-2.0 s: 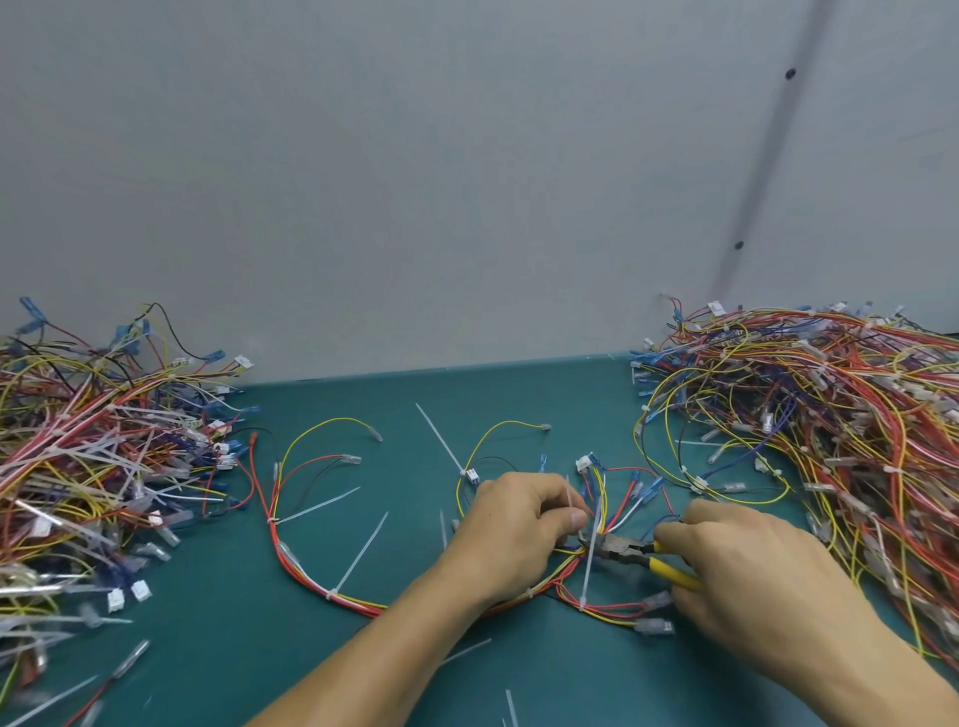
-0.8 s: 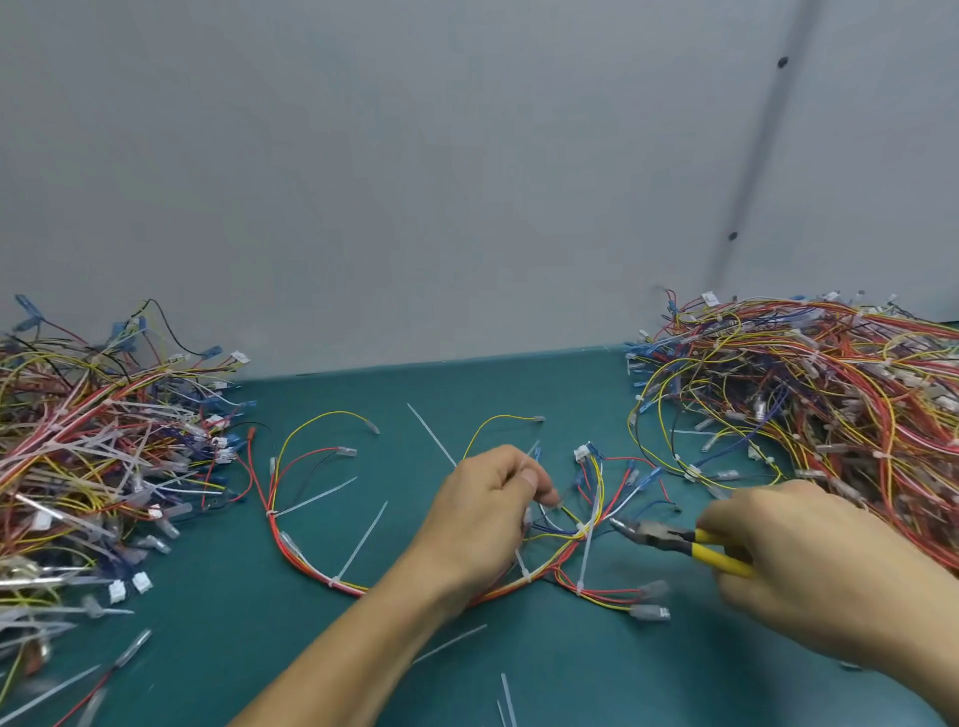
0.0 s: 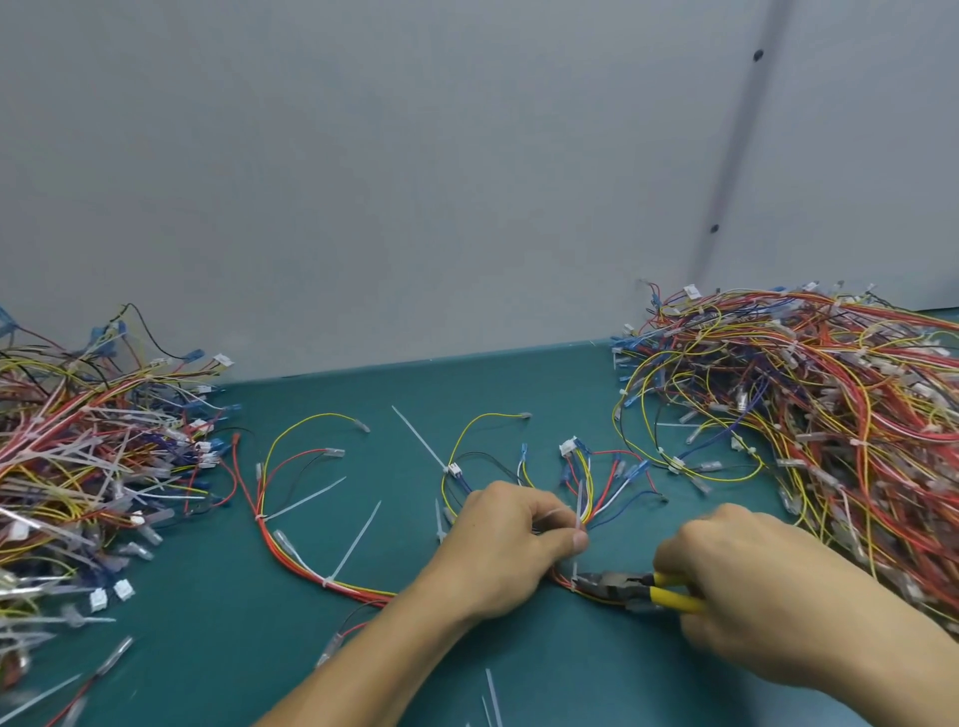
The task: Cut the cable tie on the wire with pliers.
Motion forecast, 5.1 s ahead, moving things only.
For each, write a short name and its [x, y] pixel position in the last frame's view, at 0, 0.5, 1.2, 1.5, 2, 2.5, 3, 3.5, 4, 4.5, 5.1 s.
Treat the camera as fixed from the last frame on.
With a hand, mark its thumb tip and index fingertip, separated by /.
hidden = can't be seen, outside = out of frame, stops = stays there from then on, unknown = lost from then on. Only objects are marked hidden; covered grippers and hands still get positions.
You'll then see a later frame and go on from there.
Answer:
yellow-handled cutting pliers: [653, 592] [652, 588] [646, 529] [620, 548] [606, 565] [599, 571] [600, 575] [603, 575] [599, 576] [596, 578] [570, 579]
multicolored wire harness: [387, 600] [386, 599] [452, 604] [452, 604] [470, 597] [476, 598] [476, 602] [478, 602] [479, 603] [481, 601] [453, 606]
bunch of white cable tie tails: hidden hidden [463, 436] [434, 469] [489, 496] [489, 500] [486, 507] [489, 510] [492, 514] [490, 505] [384, 493]
left hand: [585, 531]/[578, 544] [585, 529]/[580, 541] [481, 460]/[489, 468] [431, 505]/[450, 493] [518, 516]/[496, 533] [515, 537]/[497, 559] [519, 542]/[510, 562] [521, 546]/[516, 563] [520, 547]/[517, 562] [511, 532]/[505, 549] [435, 541]/[428, 529]
right hand: [668, 587]/[679, 577] [654, 587]/[687, 579] [668, 550]/[693, 545] [612, 577]/[596, 518] [606, 566]/[599, 521] [610, 565]/[603, 528] [606, 564]/[594, 523] [608, 565]/[595, 523] [605, 565]/[594, 536] [611, 563]/[610, 555] [565, 586]/[553, 533]

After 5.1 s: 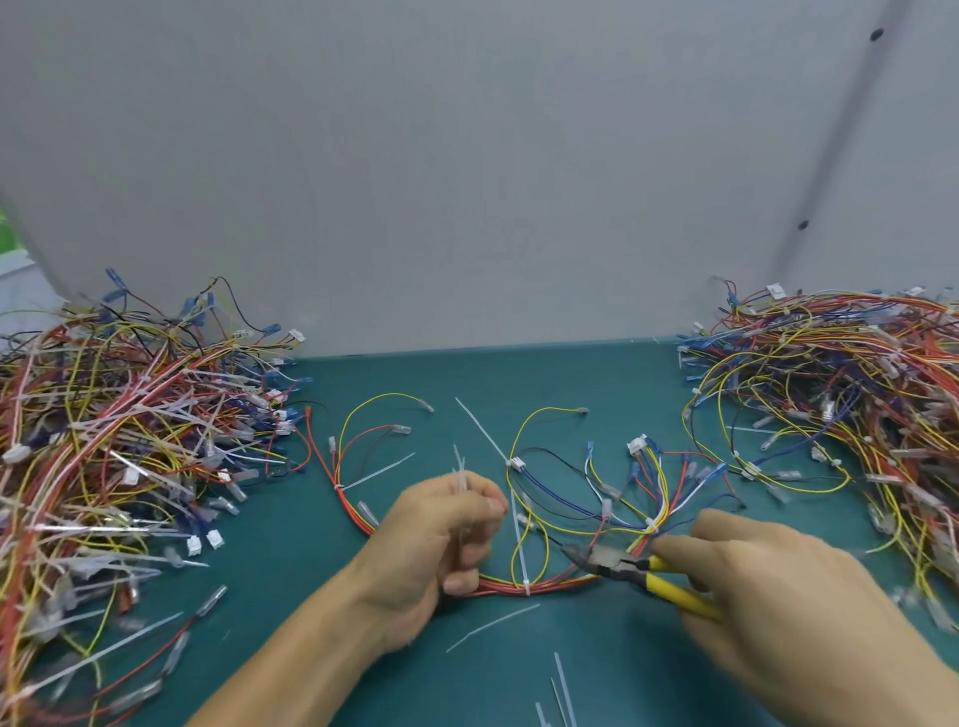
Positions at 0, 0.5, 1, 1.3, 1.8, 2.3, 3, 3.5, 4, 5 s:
yellow-handled cutting pliers: [647, 574] [611, 566] [602, 565] [599, 565] [595, 566] [592, 572] [541, 551] [490, 590] [537, 592] [512, 562]
multicolored wire harness: [526, 588] [526, 590] [526, 590] [525, 590] [525, 593] [524, 594] [525, 588] [516, 564] [563, 549] [522, 586]
bunch of white cable tie tails: [460, 472] [486, 491] [474, 488] [472, 489] [473, 489] [469, 487] [324, 407] [464, 480] [417, 485] [403, 480]
left hand: [509, 523]/[502, 511] [525, 516]/[518, 527] [526, 514]/[511, 523] [525, 515]/[510, 524] [525, 514]/[510, 521] [521, 514]/[511, 523] [363, 445]/[360, 436] [460, 484]/[431, 464] [456, 507]/[447, 515] [455, 511]/[449, 514]
right hand: [642, 580]/[628, 526] [628, 552]/[621, 540] [629, 547]/[657, 540] [635, 554]/[656, 549] [633, 562]/[639, 592] [635, 545]/[627, 549] [544, 550]/[546, 525] [543, 694]/[540, 634] [546, 587]/[550, 572] [535, 551]/[551, 551]

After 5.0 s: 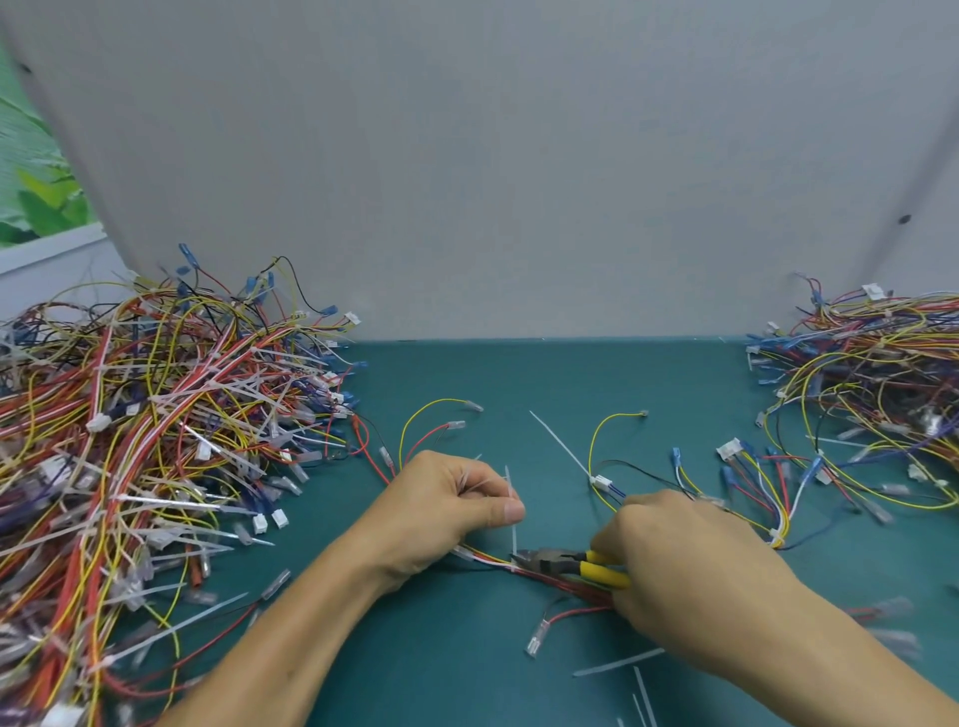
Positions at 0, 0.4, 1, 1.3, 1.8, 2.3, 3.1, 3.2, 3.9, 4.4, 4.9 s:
yellow-handled cutting pliers: [584, 567] [582, 571] [554, 543] [518, 575] [519, 578] [516, 580] [507, 486] [496, 482] [456, 412] [497, 432] [496, 527]
multicolored wire harness: [599, 594] [599, 595] [570, 586] [670, 559] [686, 565] [688, 570] [632, 620] [630, 621] [595, 611] [629, 618] [616, 616]
bunch of white cable tie tails: [470, 472] [473, 472] [388, 400] [435, 467] [438, 472] [438, 485] [416, 459] [417, 459] [422, 455] [417, 453] [409, 450]
left hand: [524, 508]/[519, 512] [525, 506]/[514, 514] [411, 416]/[429, 422] [444, 476]/[418, 470] [409, 483]/[398, 489] [393, 500]/[402, 487] [430, 498]/[423, 503] [433, 497]/[424, 500] [434, 494]/[428, 502] [439, 479]/[434, 495] [438, 471]/[430, 483]
right hand: [609, 557]/[628, 559] [624, 563]/[617, 557] [573, 540]/[585, 541] [544, 562]/[539, 569] [544, 579]/[539, 574] [535, 598]/[537, 569] [534, 505]/[535, 509] [524, 499]/[518, 498] [429, 448]/[437, 438] [489, 466]/[492, 471] [513, 526]/[525, 522]

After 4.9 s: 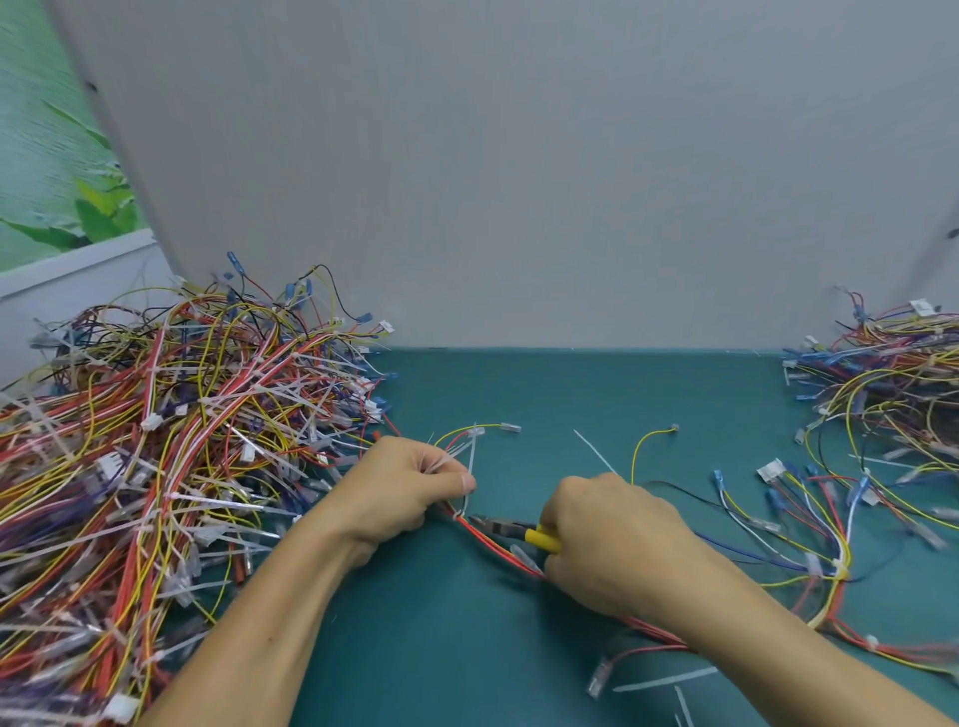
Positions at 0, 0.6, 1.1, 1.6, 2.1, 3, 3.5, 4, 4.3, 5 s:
yellow-handled cutting pliers: [532, 537] [528, 528] [527, 525] [522, 528] [525, 530] [503, 535] [521, 493] [582, 435] [594, 457] [579, 518]
multicolored wire harness: [659, 633] [663, 625] [668, 631] [664, 633] [668, 638] [638, 627] [671, 644] [656, 632] [706, 669] [699, 662]
bunch of white cable tie tails: [445, 457] [440, 457] [441, 454] [443, 455] [434, 457] [435, 460] [431, 466] [487, 455] [478, 452] [471, 453]
left hand: [473, 479]/[465, 491] [471, 479]/[463, 490] [471, 475]/[464, 487] [469, 478]/[465, 486] [453, 479]/[446, 493] [451, 493]/[451, 477] [442, 525]/[434, 509] [531, 474]/[485, 479] [509, 476]/[491, 474] [508, 476]/[489, 473]
right hand: [549, 537]/[561, 533] [537, 534]/[545, 528] [548, 535]/[550, 534] [549, 534]/[556, 540] [558, 538]/[562, 544] [517, 533]/[529, 529] [503, 520]/[523, 523] [529, 463]/[545, 454] [562, 467]/[574, 492] [589, 528]/[617, 551]

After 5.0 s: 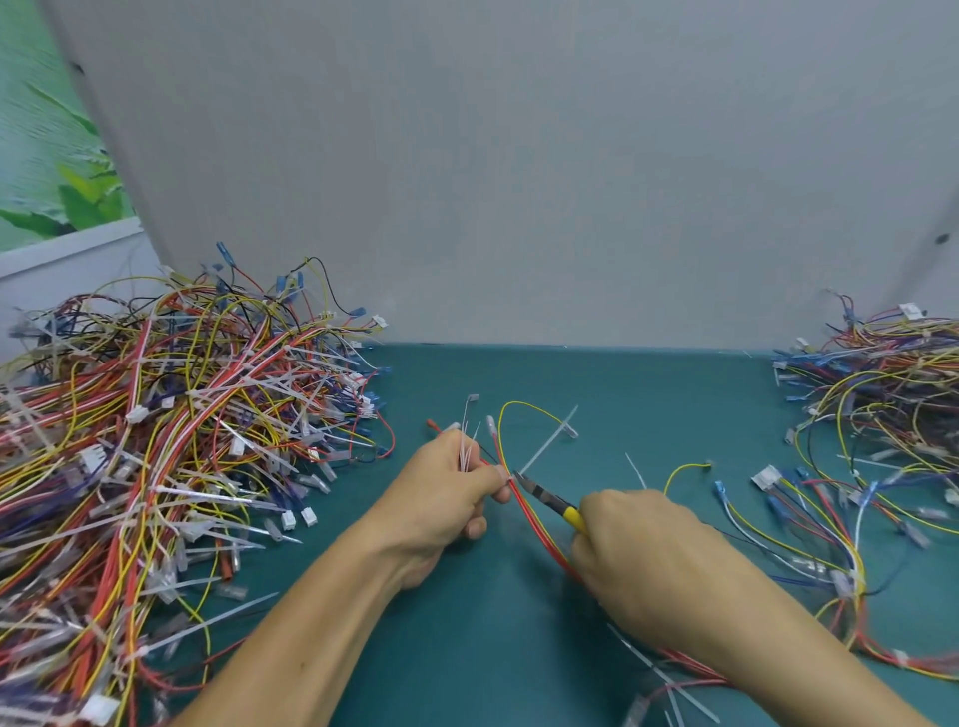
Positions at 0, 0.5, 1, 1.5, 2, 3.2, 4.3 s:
yellow-handled cutting pliers: [572, 516] [538, 526] [533, 524] [803, 650] [780, 578] [690, 549] [837, 493]
multicolored wire harness: [689, 660] [732, 633] [725, 633] [745, 668] [773, 681] [765, 678] [757, 678]
bunch of white cable tie tails: [465, 450] [453, 422] [460, 422] [536, 428] [606, 479] [573, 476] [610, 406]
left hand: [501, 473]/[482, 470] [494, 445]/[493, 452] [481, 422]/[475, 469] [581, 478]/[572, 466] [648, 501]/[641, 523] [626, 489]/[618, 519] [623, 428]/[635, 468]
right hand: [583, 525]/[610, 549] [572, 530]/[553, 525] [570, 533]/[554, 504] [843, 692]/[876, 690] [777, 576]/[809, 573] [704, 555]/[708, 540] [821, 511]/[823, 505]

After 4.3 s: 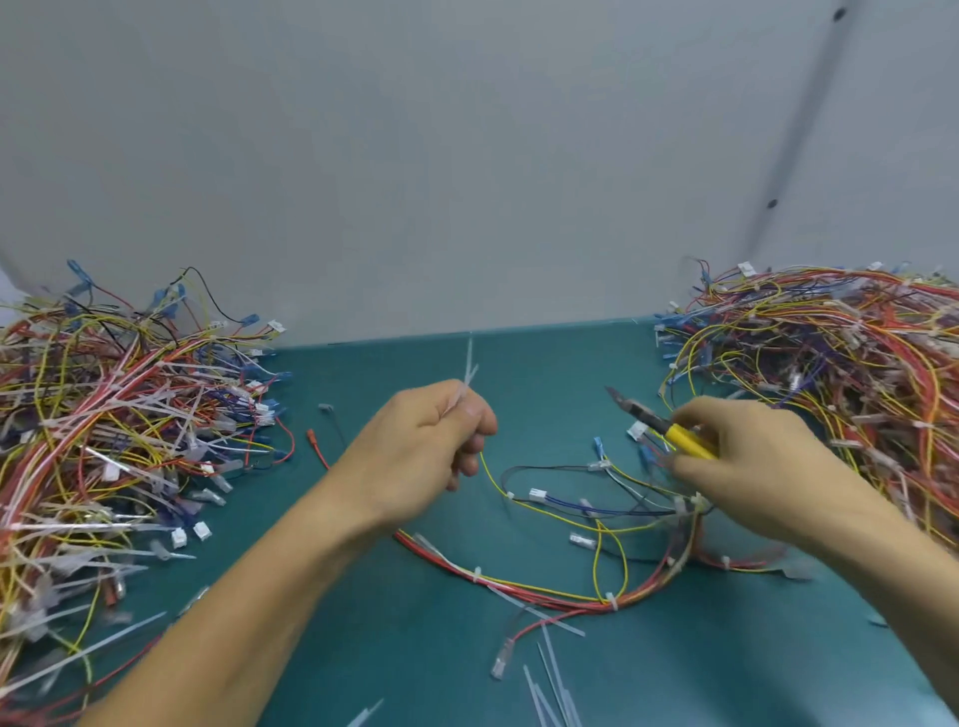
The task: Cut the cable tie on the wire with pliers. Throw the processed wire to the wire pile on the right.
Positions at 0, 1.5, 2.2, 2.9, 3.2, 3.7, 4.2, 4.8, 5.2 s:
yellow-handled cutting pliers: [674, 433] [651, 408] [709, 436] [640, 359] [660, 367] [659, 367] [685, 362] [774, 293] [823, 238]
multicolored wire harness: [611, 601] [539, 477] [545, 524] [518, 451] [521, 429] [527, 428] [537, 403] [595, 364] [740, 323]
left hand: [482, 401]/[492, 435] [563, 671]/[561, 677] [372, 420]/[333, 481] [343, 383]/[347, 357] [341, 370]/[339, 349] [349, 370]/[346, 347] [349, 368]/[337, 358] [383, 383]/[392, 395] [420, 439]/[418, 445]
right hand: [664, 451]/[664, 445] [605, 408]/[613, 404] [672, 444]/[717, 472] [587, 365]/[596, 344] [607, 360]/[611, 348] [609, 361]/[615, 347] [627, 346]/[641, 336] [706, 271]/[724, 263] unknown

